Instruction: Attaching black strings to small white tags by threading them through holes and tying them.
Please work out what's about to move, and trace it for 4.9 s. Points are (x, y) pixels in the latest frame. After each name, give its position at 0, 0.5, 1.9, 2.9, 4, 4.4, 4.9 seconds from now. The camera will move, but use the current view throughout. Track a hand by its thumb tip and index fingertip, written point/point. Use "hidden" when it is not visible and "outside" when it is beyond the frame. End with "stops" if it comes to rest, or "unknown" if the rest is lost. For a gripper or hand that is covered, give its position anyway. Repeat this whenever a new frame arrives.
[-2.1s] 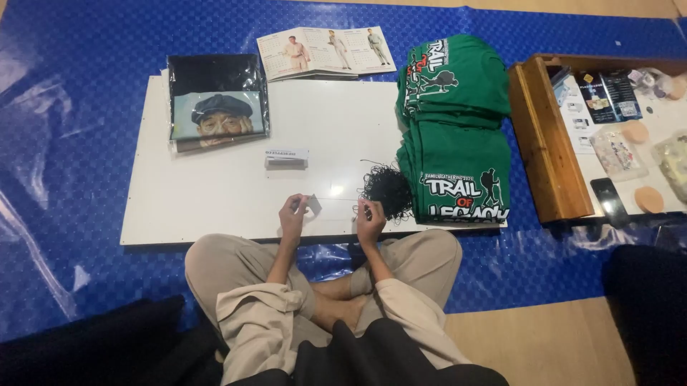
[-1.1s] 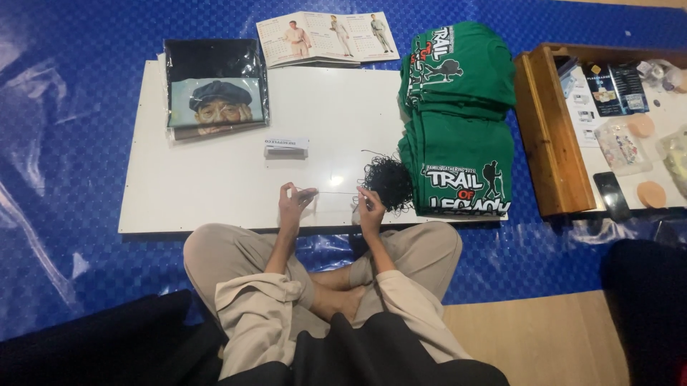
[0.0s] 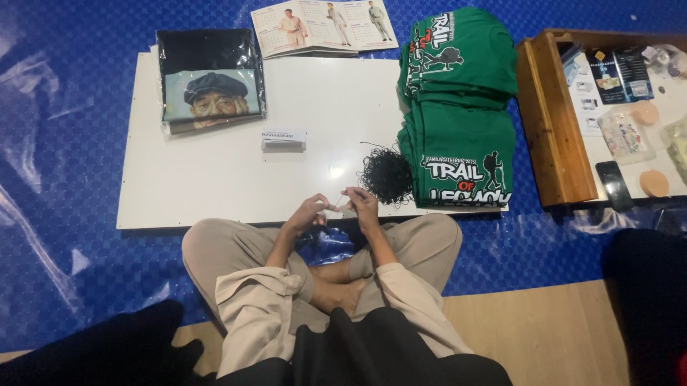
small white paper tag: (332, 212) (330, 211) (327, 218) (325, 214) (333, 201) (286, 195) (243, 177)
thin black string: (339, 199) (334, 200) (333, 200) (334, 201) (316, 190) (264, 181) (219, 183)
left hand: (330, 204)/(328, 203) (326, 197)/(324, 198) (332, 201)/(328, 191) (334, 200)/(328, 190) (304, 174)/(304, 172) (263, 165)/(267, 168) (198, 172)/(198, 168)
right hand: (348, 189)/(348, 188) (344, 191)/(345, 192) (337, 197)/(337, 197) (337, 198)/(337, 198) (326, 200)/(323, 200) (327, 202)/(326, 201) (328, 204)/(328, 204)

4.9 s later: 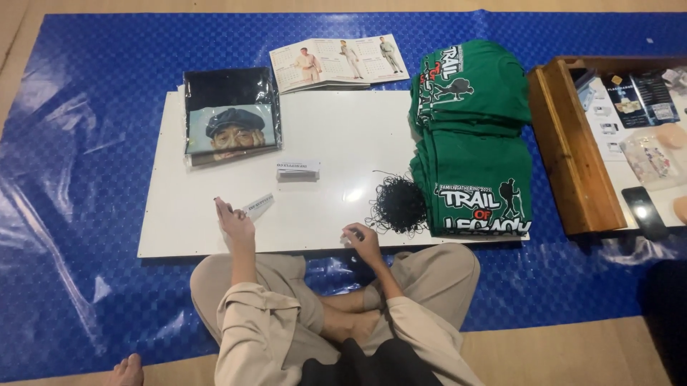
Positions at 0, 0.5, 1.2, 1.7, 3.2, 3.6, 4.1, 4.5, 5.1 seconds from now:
thin black string: hidden hidden (376, 222) (376, 220) (346, 230) (347, 230) (349, 227) (343, 220) (336, 223)
left hand: (217, 200)/(217, 196) (219, 198)/(218, 199) (239, 198)/(235, 198) (242, 202)/(238, 202) (338, 237)/(337, 232) (340, 239)/(337, 234) (338, 237)/(339, 232) (329, 221)/(327, 221) (325, 218)/(321, 212)
right hand: (341, 231)/(341, 230) (372, 230)/(374, 222) (374, 226)/(374, 224) (376, 223)/(374, 219) (344, 236)/(342, 232) (342, 236)/(341, 233) (342, 234)/(341, 233) (360, 221)/(359, 219) (369, 209)/(368, 197)

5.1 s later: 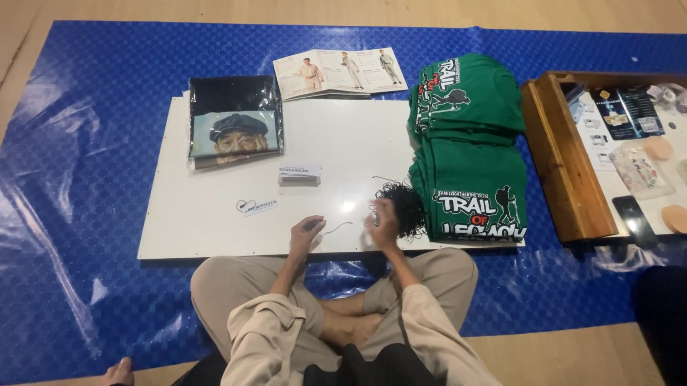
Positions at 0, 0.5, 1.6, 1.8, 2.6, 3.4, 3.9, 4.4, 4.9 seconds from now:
thin black string: (337, 227) (334, 231) (340, 215) (350, 212) (361, 209) stops
left hand: (326, 222)/(322, 217) (326, 220)/(320, 219) (313, 212)/(307, 212) (318, 207)/(310, 201) (307, 178)/(311, 175) (303, 179)/(311, 173) (307, 176)/(311, 175) (306, 173)/(309, 165) (288, 178)/(292, 171)
right hand: (369, 214)/(369, 202) (346, 227)/(343, 226) (372, 215)/(369, 215) (371, 215)/(369, 213) (368, 221)/(366, 217) (366, 221)/(364, 218) stops

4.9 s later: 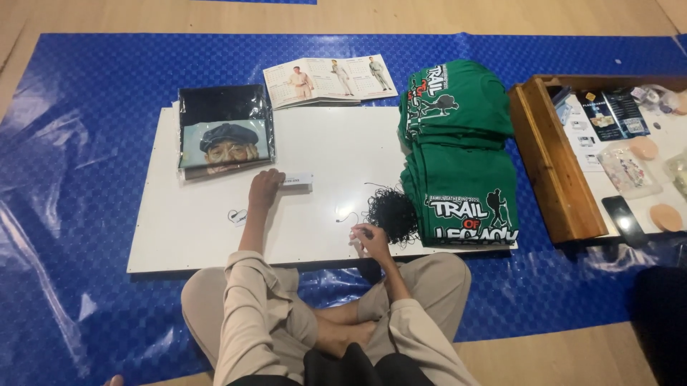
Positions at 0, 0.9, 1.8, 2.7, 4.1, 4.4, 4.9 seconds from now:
small white paper tag: (297, 179) (302, 178) (336, 233) stops
left hand: (276, 186)/(280, 179) (290, 179)/(293, 174) (338, 236)/(337, 229) (334, 231)/(332, 226) (343, 235)/(343, 227) (340, 232)/(342, 226) (338, 231)/(337, 228)

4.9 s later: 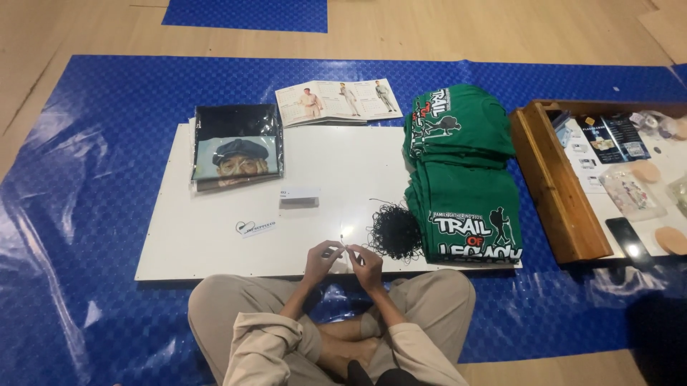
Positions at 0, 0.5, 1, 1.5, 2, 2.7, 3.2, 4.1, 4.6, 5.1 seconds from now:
thin black string: (343, 242) (341, 242) (339, 241) (338, 233) (338, 231) (337, 229) (340, 231) (343, 237) stops
small white paper tag: (340, 256) (326, 250) (319, 243) (313, 235) (312, 234) (318, 235) (336, 245) (339, 250) stops
left hand: (343, 249)/(342, 246) (331, 239)/(330, 237) (325, 235)/(324, 233) (311, 230)/(309, 228) (304, 226)/(305, 228) (315, 223)/(314, 225) (337, 230)/(336, 227) (342, 237)/(336, 228) stops
right hand: (347, 248)/(348, 248) (353, 244)/(351, 242) (352, 245)/(352, 244) (364, 239)/(364, 239) (370, 235)/(371, 234) (355, 228)/(353, 223) (341, 231)/(342, 227) (348, 235)/(348, 235) stops

